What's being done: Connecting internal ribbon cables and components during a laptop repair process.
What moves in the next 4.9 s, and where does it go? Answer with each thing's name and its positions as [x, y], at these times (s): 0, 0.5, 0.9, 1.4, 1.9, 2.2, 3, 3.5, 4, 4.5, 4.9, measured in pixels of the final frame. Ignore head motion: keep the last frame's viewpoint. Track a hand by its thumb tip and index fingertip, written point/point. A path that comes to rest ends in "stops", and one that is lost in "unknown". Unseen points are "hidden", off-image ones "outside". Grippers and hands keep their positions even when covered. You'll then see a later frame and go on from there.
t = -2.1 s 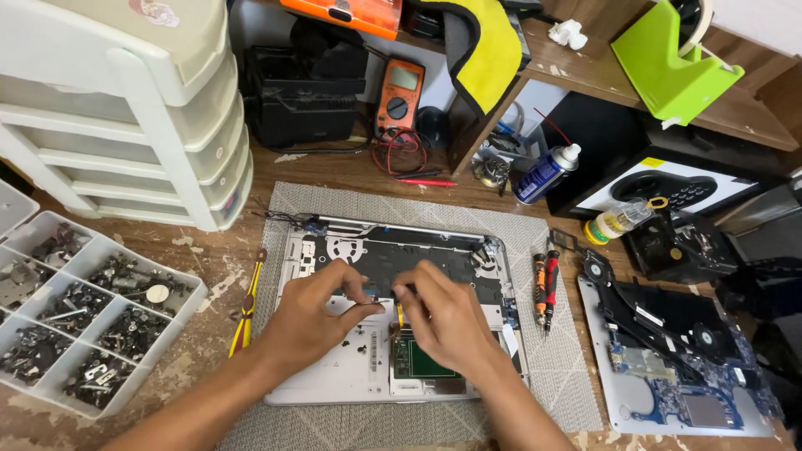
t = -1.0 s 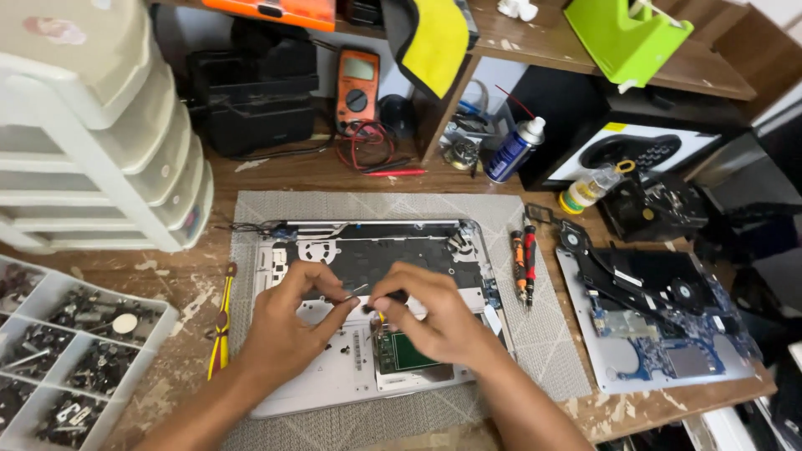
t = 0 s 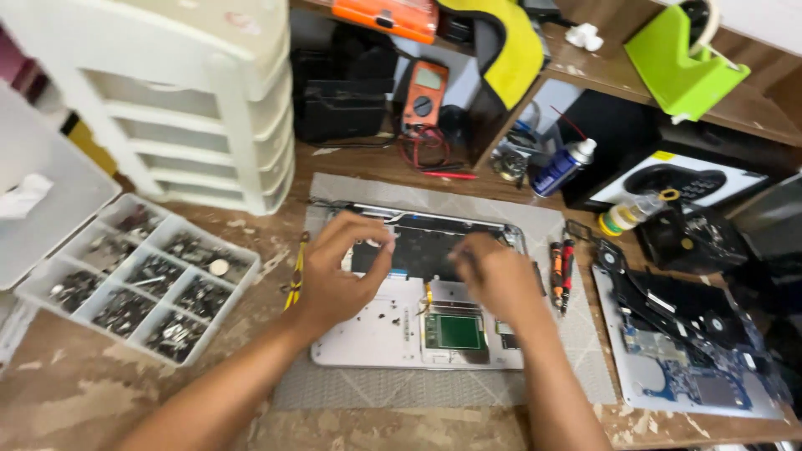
yellow-handled cutting pliers: [297, 276] [297, 276] [300, 330] [430, 271] [444, 258] [453, 271] [443, 287] [447, 290] [460, 287] [453, 294] [454, 284]
small metal bracket: [391, 234] [339, 200] [320, 188] [372, 212] [406, 257] [406, 259] [417, 284] stops
left hand: [390, 241]/[391, 241] [340, 205]/[342, 200] [319, 197]/[323, 175] [374, 218]/[374, 202] [406, 261]/[399, 252] [408, 266]/[392, 257] [422, 296]/[393, 272] [416, 288]/[386, 268] [414, 284]/[381, 265] [411, 282]/[385, 268] [414, 285]/[379, 273]
right hand: [461, 264]/[458, 254] [298, 297]/[311, 288] [297, 290]/[299, 277] [426, 244]/[411, 227] [448, 261]/[432, 250] [450, 269]/[443, 266] [436, 289]/[442, 291] [442, 288]/[446, 294] [453, 283]/[462, 296] [444, 291]/[450, 300] [439, 282]/[446, 287]

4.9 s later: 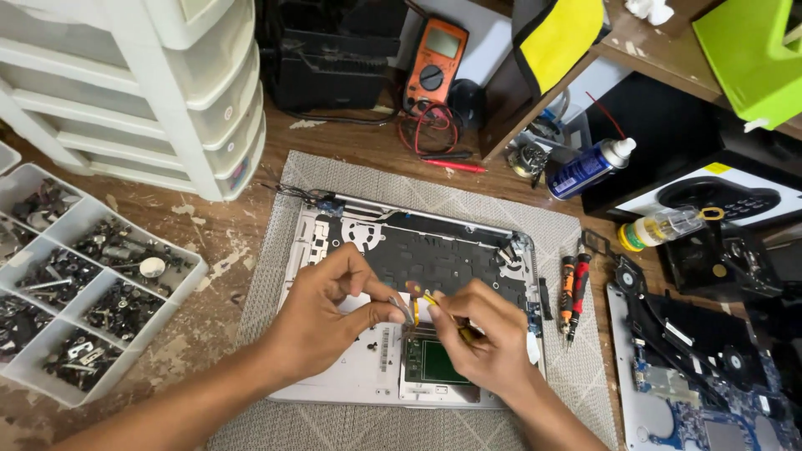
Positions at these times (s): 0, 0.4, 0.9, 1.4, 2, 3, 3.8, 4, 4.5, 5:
yellow-handled cutting pliers: [449, 313] [444, 311] [442, 317] [445, 315] [438, 327] [438, 324] [452, 321] [441, 316] [445, 317] [465, 303]
small metal bracket: [401, 307] [398, 309] [394, 294] [390, 276] [401, 309] [402, 319] [402, 315] [398, 317] [394, 297] [399, 322]
left hand: [399, 312]/[355, 295] [402, 315]/[357, 296] [389, 302]/[367, 288] [390, 290]/[365, 261] [401, 321]/[409, 299] [403, 328]/[386, 296] [398, 320]/[375, 291] [396, 316]/[368, 289] [391, 303]/[363, 280] [397, 317]/[371, 290]
right hand: [431, 309]/[439, 317] [432, 311]/[437, 317] [425, 313]/[432, 321] [430, 309]/[436, 318] [428, 329]/[436, 325] [427, 322]/[437, 327] [444, 320]/[445, 313] [437, 316]/[432, 313] [441, 318]/[436, 310] [456, 301]/[456, 301]

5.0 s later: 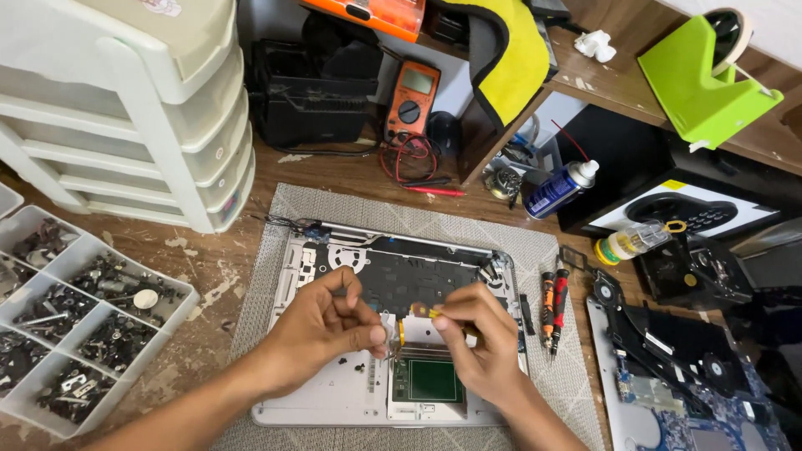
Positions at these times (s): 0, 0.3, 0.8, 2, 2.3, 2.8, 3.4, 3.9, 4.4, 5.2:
yellow-handled cutting pliers: [446, 319] [435, 320] [434, 331] [424, 345] [428, 336] [424, 340] [426, 344] [427, 349] [427, 353] [426, 339]
left hand: [383, 336]/[357, 312] [386, 346]/[354, 321] [392, 358]/[355, 331] [390, 355]/[349, 328] [391, 357]/[350, 330] [388, 354]/[349, 327] [386, 339]/[343, 321] [383, 334]/[356, 313] [386, 343]/[380, 319] [385, 337]/[378, 325]
right hand: [438, 318]/[438, 318] [427, 321]/[427, 323] [424, 333]/[430, 330] [418, 344]/[421, 346] [420, 336]/[422, 336] [417, 340]/[415, 338] [420, 341]/[413, 341] [417, 348]/[419, 347] [419, 352]/[426, 352] [416, 336]/[424, 346]

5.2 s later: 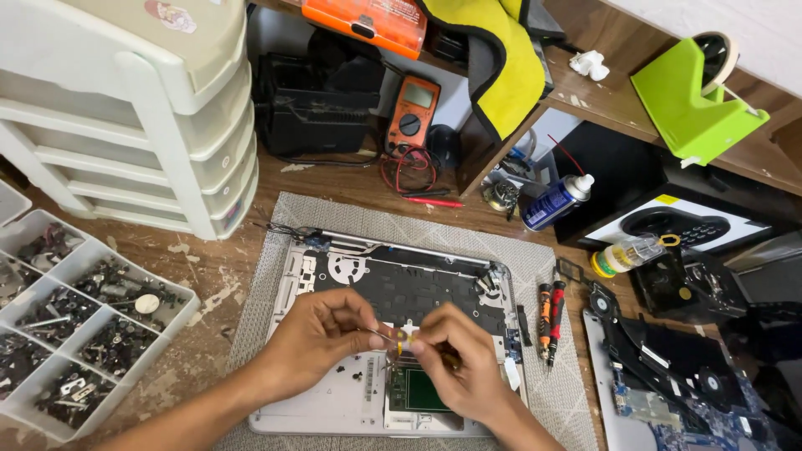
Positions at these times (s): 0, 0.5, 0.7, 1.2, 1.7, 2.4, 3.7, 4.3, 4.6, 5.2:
yellow-handled cutting pliers: [424, 345] [427, 345] [427, 333] [431, 338] [423, 351] [434, 331] [438, 323] [426, 319] [423, 338] [430, 326]
small metal bracket: [387, 337] [383, 335] [379, 331] [384, 327] [385, 337] [385, 337] [384, 334] [379, 323] [381, 325] [379, 317]
left hand: [383, 342]/[376, 330] [381, 341]/[370, 329] [378, 337]/[370, 326] [382, 343]/[382, 324] [380, 345]/[391, 318] [381, 347]/[381, 327] [385, 343]/[369, 322] [378, 333]/[363, 315] [380, 332]/[365, 315] [374, 320]/[382, 312]
right hand: [414, 342]/[421, 351] [419, 345]/[429, 353] [419, 331]/[425, 341] [423, 336]/[428, 342] [412, 354]/[418, 350] [422, 331]/[431, 336] [428, 320]/[432, 325] [419, 318]/[421, 323] [413, 335]/[420, 341] [420, 323]/[425, 328]

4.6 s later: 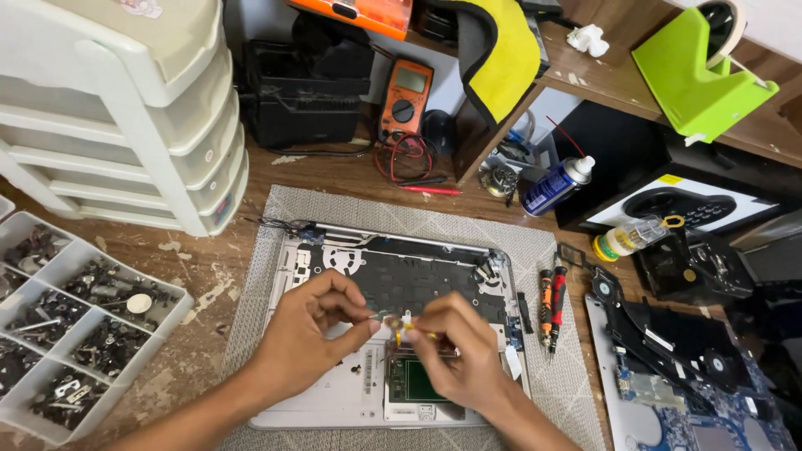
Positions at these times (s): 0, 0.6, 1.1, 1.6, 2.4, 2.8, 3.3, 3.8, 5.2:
small metal bracket: [378, 319] [375, 311] [374, 312] [381, 332] [385, 336] [386, 336] [386, 336] [384, 339] [381, 329]
left hand: [378, 327]/[361, 310] [370, 314]/[379, 306] [372, 317]/[359, 282] [382, 339]/[359, 289] [380, 336]/[355, 296] [381, 340]/[356, 299] [381, 341]/[357, 291] [385, 347]/[363, 301] [381, 339]/[356, 302]
right hand: [411, 329]/[417, 335] [417, 317]/[422, 322] [414, 322]/[418, 327] [402, 337]/[410, 339] [415, 338]/[425, 347] [404, 333]/[416, 341] [397, 334]/[410, 343] [394, 335]/[405, 343] [408, 323]/[410, 326]

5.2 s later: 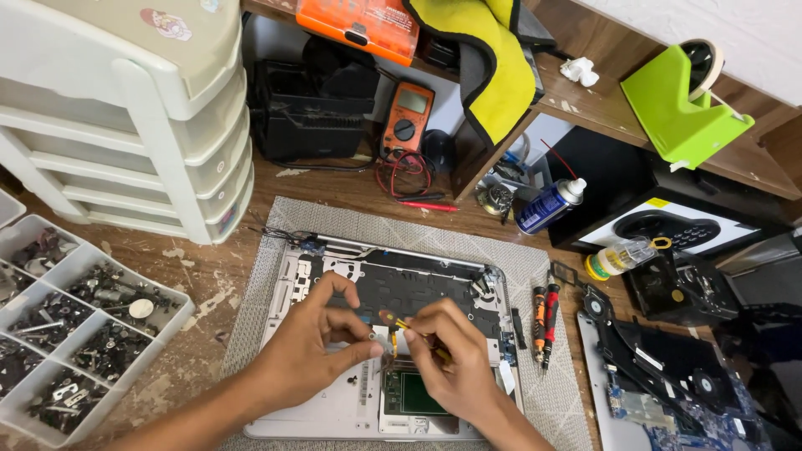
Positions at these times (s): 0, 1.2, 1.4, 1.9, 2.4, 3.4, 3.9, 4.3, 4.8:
yellow-handled cutting pliers: [419, 335] [411, 345] [412, 344] [414, 351] [425, 336] [427, 349] [419, 351] stops
left hand: [380, 349]/[357, 311] [378, 347]/[351, 314] [381, 352]/[355, 318] [379, 344]/[349, 310] [373, 335]/[342, 302] [382, 353]/[350, 319] stops
right hand: [407, 332]/[409, 336] [399, 342]/[406, 348] [398, 341]/[404, 345] [392, 347]/[392, 343] [414, 334]/[410, 336] [414, 345]/[413, 345] [403, 345]/[404, 347] stops

